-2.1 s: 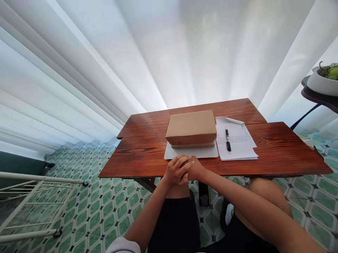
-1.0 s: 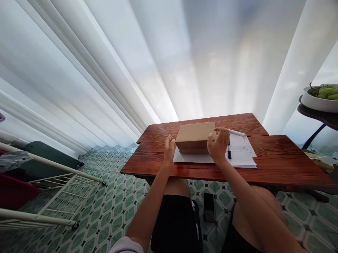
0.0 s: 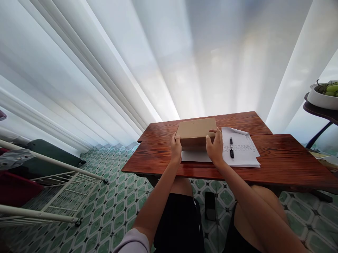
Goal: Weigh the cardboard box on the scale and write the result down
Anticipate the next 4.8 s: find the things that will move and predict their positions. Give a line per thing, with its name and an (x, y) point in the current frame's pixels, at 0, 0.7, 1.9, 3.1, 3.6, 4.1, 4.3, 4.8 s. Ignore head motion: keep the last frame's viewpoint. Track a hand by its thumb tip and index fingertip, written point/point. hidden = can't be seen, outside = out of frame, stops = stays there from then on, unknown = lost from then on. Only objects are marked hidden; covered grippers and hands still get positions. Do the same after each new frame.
brown cardboard box: (196, 133) (181, 133) (150, 145) stops
left hand: (178, 135)/(177, 132) (161, 135)/(161, 131) (130, 145)/(133, 144) (133, 149)/(135, 148) stops
right hand: (209, 136)/(209, 132) (193, 145)/(194, 131) (166, 155)/(159, 146) (167, 159)/(160, 149) stops

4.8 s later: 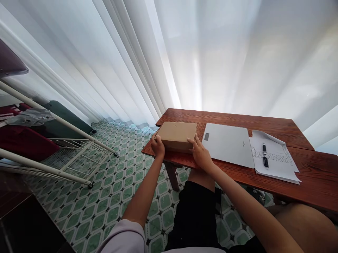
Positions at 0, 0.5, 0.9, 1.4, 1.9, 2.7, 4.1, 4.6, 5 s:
black and silver pen: (265, 156) (265, 156) (265, 156) (262, 156) (281, 156) (287, 156) stops
left hand: (159, 133)/(158, 132) (167, 133)/(165, 125) (250, 167)/(261, 170) (280, 194)/(294, 202) (281, 191)/(288, 191) (277, 191)/(278, 188) stops
right hand: (193, 149)/(188, 139) (230, 138)/(225, 133) (274, 146)/(265, 141) (268, 154)/(260, 152) (271, 146)/(265, 148) (263, 149)/(269, 157) stops

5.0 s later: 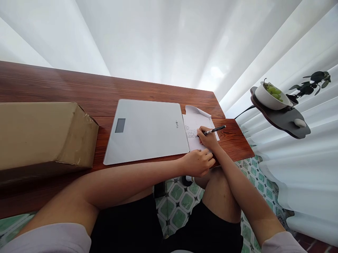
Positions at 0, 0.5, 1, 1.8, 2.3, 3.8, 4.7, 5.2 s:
brown cardboard box: (42, 141) (42, 141) (42, 141) (42, 141) (42, 141) outside outside (109, 106)
black and silver pen: (213, 131) (207, 134) (196, 132) stops
left hand: (209, 167)/(207, 165) (209, 167)/(208, 163) (208, 166)/(206, 165) (175, 171)/(175, 164) (84, 194)/(91, 197) outside unknown
right hand: (197, 129)/(201, 136) (197, 126)/(199, 127) (203, 126)/(196, 122) (185, 133)/(182, 136) (165, 164)/(165, 169) (51, 175)/(46, 142) (79, 161)/(59, 134) (163, 131)/(162, 110)

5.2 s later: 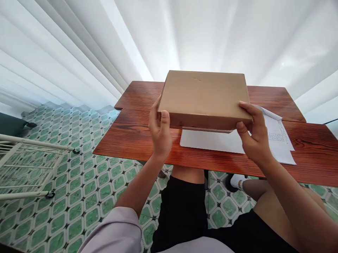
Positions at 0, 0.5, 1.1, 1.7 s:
brown cardboard box: (204, 100) (233, 105) (233, 111) (230, 111)
left hand: (163, 111)/(164, 97) (201, 113)/(198, 102) (203, 118)/(200, 108) (207, 137)/(194, 121)
right hand: (237, 124)/(240, 104) (261, 123)/(263, 108) (258, 128)/(261, 113) (293, 128)/(281, 117)

